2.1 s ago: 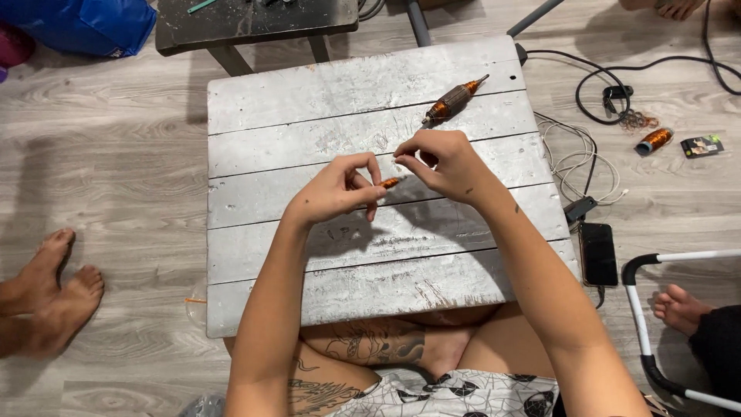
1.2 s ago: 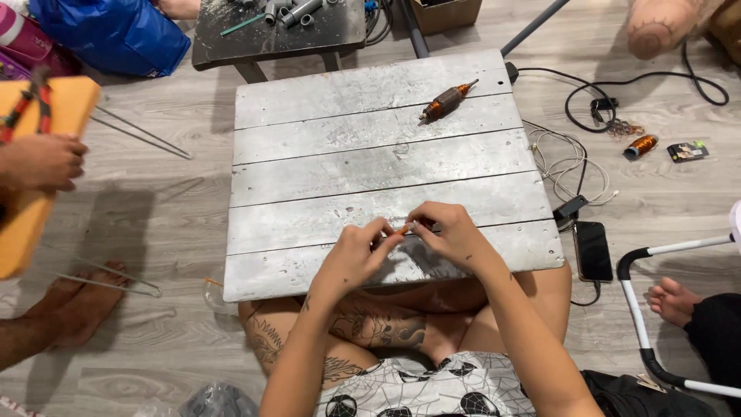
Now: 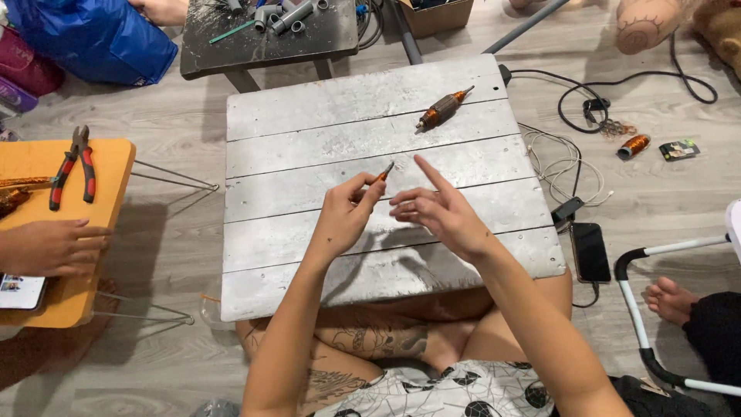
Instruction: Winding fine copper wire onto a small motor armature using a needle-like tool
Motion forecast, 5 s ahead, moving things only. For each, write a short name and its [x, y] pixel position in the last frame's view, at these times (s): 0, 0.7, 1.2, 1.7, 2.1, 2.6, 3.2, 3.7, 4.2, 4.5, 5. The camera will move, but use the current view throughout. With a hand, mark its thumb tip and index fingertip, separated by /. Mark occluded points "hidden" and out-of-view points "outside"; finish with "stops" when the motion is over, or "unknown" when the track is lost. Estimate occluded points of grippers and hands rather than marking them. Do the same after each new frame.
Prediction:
small copper-wound metal shaft: [380, 178] [350, 125] [347, 125] [350, 124] [349, 123] [350, 119] [353, 121] [362, 127] [375, 145] [364, 131] [356, 126]
left hand: [382, 183]/[386, 194] [348, 125]/[359, 144] [347, 127]/[357, 144] [349, 126]/[359, 143] [348, 124]/[358, 141] [347, 118]/[358, 138] [354, 122]/[362, 139] [367, 130]/[370, 141] [381, 144]/[382, 151] [365, 132]/[371, 145] [357, 127]/[363, 140]
right hand: [416, 202]/[416, 156] [381, 145]/[382, 99] [388, 138]/[383, 127] [385, 140]/[379, 139] [385, 146]/[378, 142] [386, 142]/[381, 141] [384, 146]/[381, 145] [378, 155]/[376, 152] [392, 150]/[391, 151] [392, 147]/[390, 146] [391, 148]/[385, 140]

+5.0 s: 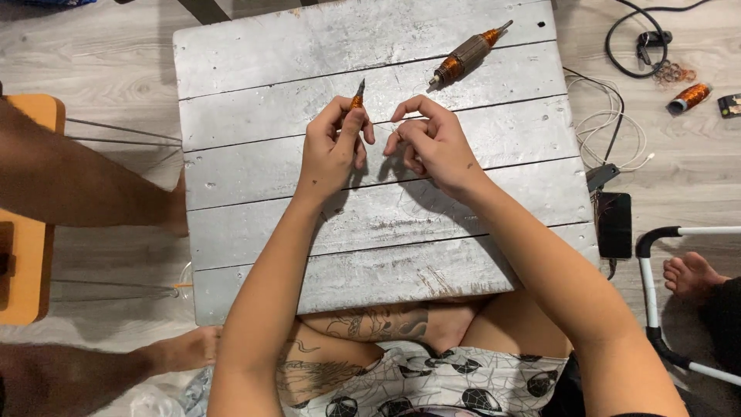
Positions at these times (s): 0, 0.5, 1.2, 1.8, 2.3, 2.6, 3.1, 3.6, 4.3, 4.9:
small copper-wound metal shaft: [357, 104] [354, 102] [349, 101] [348, 98] [366, 113] [374, 117] [370, 115] [371, 115] [384, 123] [361, 104]
left hand: [359, 107]/[367, 123] [356, 105]/[364, 120] [353, 103]/[362, 120] [351, 100]/[362, 115] [374, 121]/[374, 123] [379, 126]/[379, 124] [377, 121]/[377, 121] [380, 120]/[385, 122] [388, 128]/[395, 133] [366, 111]/[375, 122]
right hand: [404, 130]/[396, 119] [401, 143]/[392, 126] [396, 146]/[385, 132] [396, 139]/[389, 123] [405, 128]/[401, 86] [406, 122]/[399, 84] [407, 132]/[395, 82] [411, 126]/[412, 67] [410, 119]/[399, 106] [413, 123]/[403, 105]

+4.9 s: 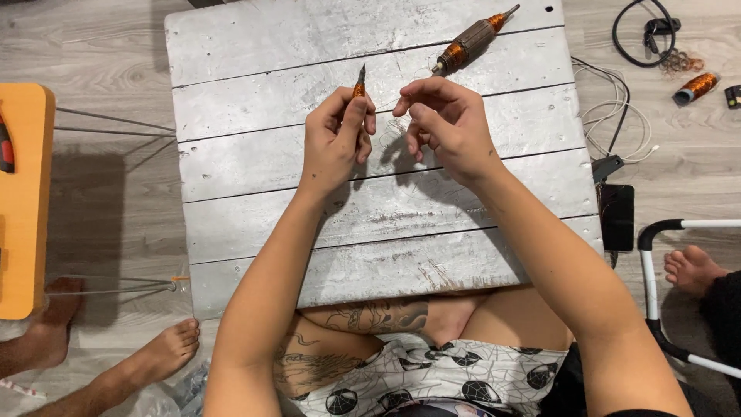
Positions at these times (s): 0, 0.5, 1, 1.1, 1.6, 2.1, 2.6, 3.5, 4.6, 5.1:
small copper-wound metal shaft: [359, 93] [366, 97] [378, 105] [379, 107] [371, 99] [366, 91] [365, 92] [356, 84] [350, 84] [411, 238]
left hand: [364, 100]/[374, 112] [367, 100]/[379, 117] [374, 106]/[387, 128] [376, 107]/[391, 128] [370, 104]/[383, 123] [368, 97]/[376, 118] [368, 100]/[377, 122] [357, 89]/[369, 111] [353, 91]/[362, 118] [421, 242]/[426, 254]
right hand: [413, 112]/[402, 94] [413, 107]/[410, 101] [401, 112]/[402, 99] [407, 107]/[403, 100] [411, 105]/[412, 96] [417, 104]/[407, 89] [416, 112]/[412, 105] [405, 119]/[406, 113] [423, 125]/[406, 116] [489, 209]/[481, 194]

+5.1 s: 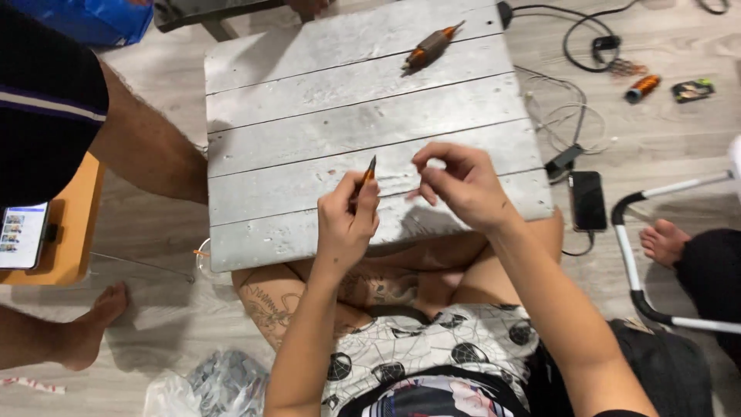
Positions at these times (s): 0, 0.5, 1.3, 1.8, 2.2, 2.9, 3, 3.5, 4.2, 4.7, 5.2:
small copper-wound metal shaft: [367, 181] [356, 217] [341, 233] [330, 227] [350, 213] [354, 167] [355, 169] [358, 176] [361, 175] [357, 164] [364, 181]
left hand: [372, 178]/[381, 196] [356, 216]/[368, 235] [339, 231]/[350, 253] [323, 223]/[331, 245] [345, 211]/[358, 226] [355, 170]/[354, 179] [355, 171]/[354, 181] [365, 181]/[361, 180] [354, 182]/[355, 182] [349, 173]/[359, 176] [359, 190]/[361, 195]
right hand: [424, 170]/[416, 159] [447, 243]/[438, 243] [465, 279]/[459, 287] [498, 259]/[495, 257] [482, 101]/[486, 104] [364, 172]/[352, 138] [363, 173]/[350, 147] [375, 182]/[376, 181] [374, 177]/[374, 175] [372, 172]/[373, 170] [377, 190]/[380, 187]

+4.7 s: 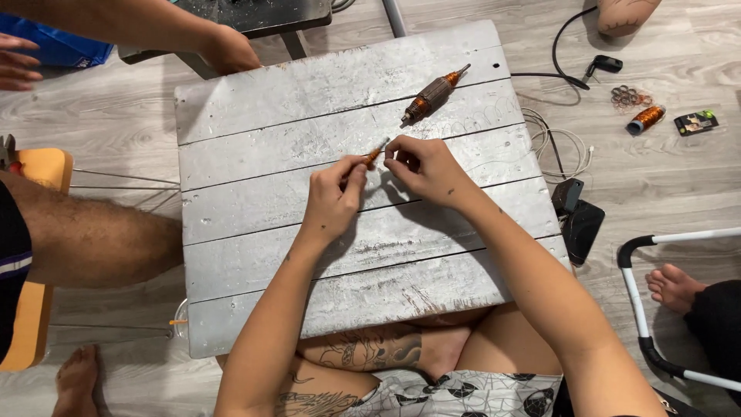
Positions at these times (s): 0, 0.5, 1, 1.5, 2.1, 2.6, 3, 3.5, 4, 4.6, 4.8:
small copper-wound metal shaft: [373, 155] [378, 174] [401, 218] [384, 193] [372, 167] [381, 173] [391, 215] [364, 157] [392, 201] [397, 229] [402, 213]
left hand: [363, 166]/[374, 169] [374, 184]/[375, 190] [392, 221]/[392, 240] [374, 198]/[382, 213] [361, 180]/[369, 192] [370, 189]/[383, 196] [370, 221]/[380, 233] [352, 174]/[361, 182] [379, 214]/[380, 234] [378, 232]/[387, 244] [389, 224]/[390, 245]
right hand: [388, 164]/[390, 161] [395, 186]/[398, 182] [395, 174]/[398, 175] [392, 176]/[391, 174] [390, 187]/[388, 186] [391, 194]/[389, 191] [392, 186]/[390, 186] [393, 194]/[389, 196] [387, 182]/[386, 183] [392, 186]/[390, 186] [390, 179]/[386, 181]

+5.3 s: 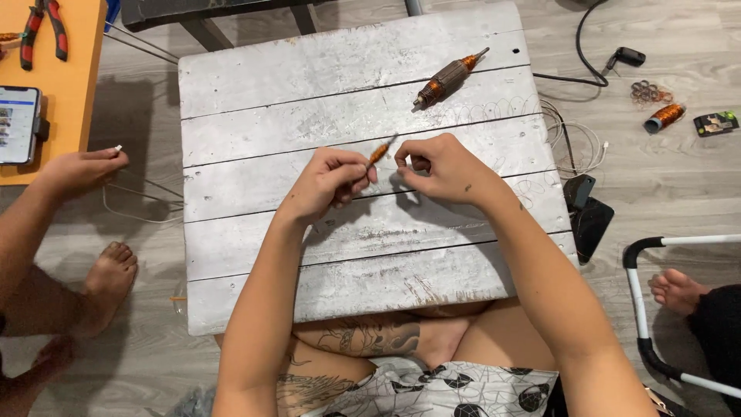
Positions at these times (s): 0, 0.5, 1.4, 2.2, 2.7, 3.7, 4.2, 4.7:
small copper-wound metal shaft: [379, 153] [380, 146] [380, 145] [372, 135] [298, 103] [370, 139] [363, 134] [397, 207]
left hand: [362, 168]/[368, 179] [373, 165]/[381, 177] [364, 160]/[373, 175] [371, 151]/[377, 171] [296, 113]/[314, 133] [364, 145]/[373, 167] [358, 143]/[368, 163] [385, 208]/[385, 223]
right hand: [405, 174]/[407, 173] [403, 177]/[401, 176] [403, 177]/[403, 179] [404, 167]/[400, 163] [407, 145]/[395, 97] [380, 154]/[376, 140] [387, 156]/[380, 158] [392, 175]/[391, 170]

